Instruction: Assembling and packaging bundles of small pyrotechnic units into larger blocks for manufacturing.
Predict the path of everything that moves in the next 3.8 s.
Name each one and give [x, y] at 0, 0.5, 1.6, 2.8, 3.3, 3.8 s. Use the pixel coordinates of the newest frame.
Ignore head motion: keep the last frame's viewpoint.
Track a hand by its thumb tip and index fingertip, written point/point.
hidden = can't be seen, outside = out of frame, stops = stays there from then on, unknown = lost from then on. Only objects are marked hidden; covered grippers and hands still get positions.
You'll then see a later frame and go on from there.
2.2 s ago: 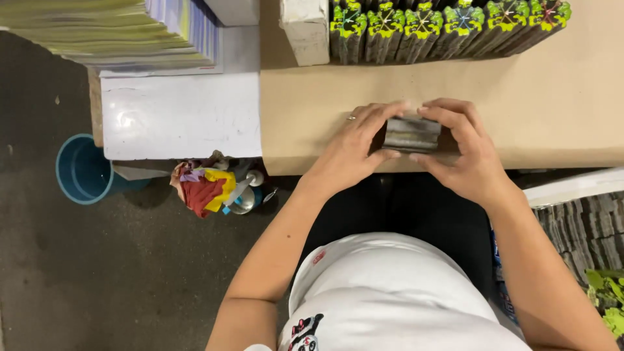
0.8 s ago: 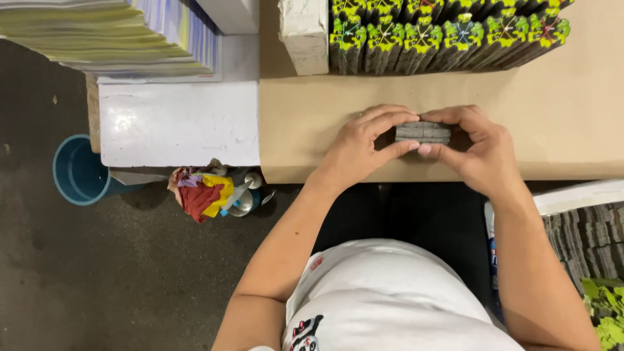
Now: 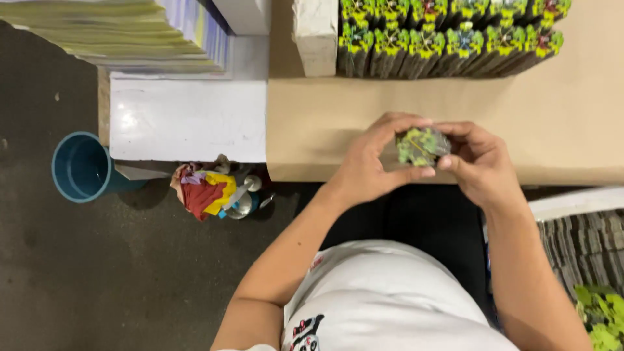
banded stack of green-yellow printed cutouts: [422, 146] [419, 137] [618, 57] outside outside outside
left hand: [429, 175]/[422, 124] [425, 148]/[415, 97] [434, 150]/[442, 152] [455, 176]/[473, 172] [455, 179]/[474, 172] [460, 173]/[470, 170]
right hand: [437, 163]/[437, 133] [424, 184]/[436, 127] [585, 85]/outside outside outside outside

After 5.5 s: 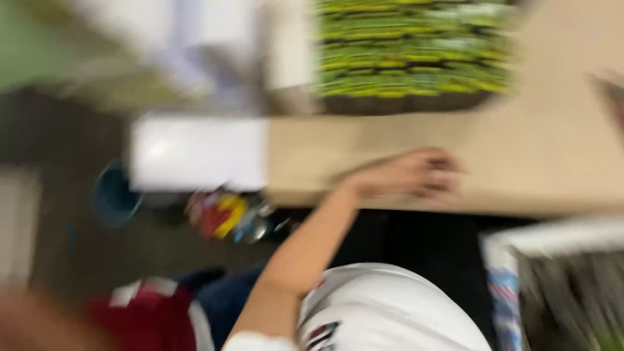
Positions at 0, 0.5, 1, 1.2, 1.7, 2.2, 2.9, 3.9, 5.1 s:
banded stack of green-yellow printed cutouts: hidden hidden hidden [440, 158] [422, 150] [422, 153] [427, 156] [421, 151] [427, 146]

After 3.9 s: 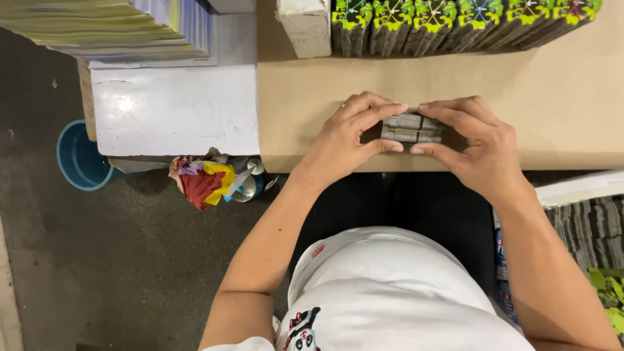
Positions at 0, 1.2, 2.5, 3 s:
banded stack of green-yellow printed cutouts: [411, 129] [420, 128] [419, 147] [428, 159]
left hand: [401, 152]/[405, 109] [408, 140]/[411, 95] [426, 161]/[410, 110] [418, 160]/[437, 131]
right hand: [415, 148]/[425, 108] [439, 152]/[455, 136] [458, 154]/[466, 140] [482, 131]/[483, 117]

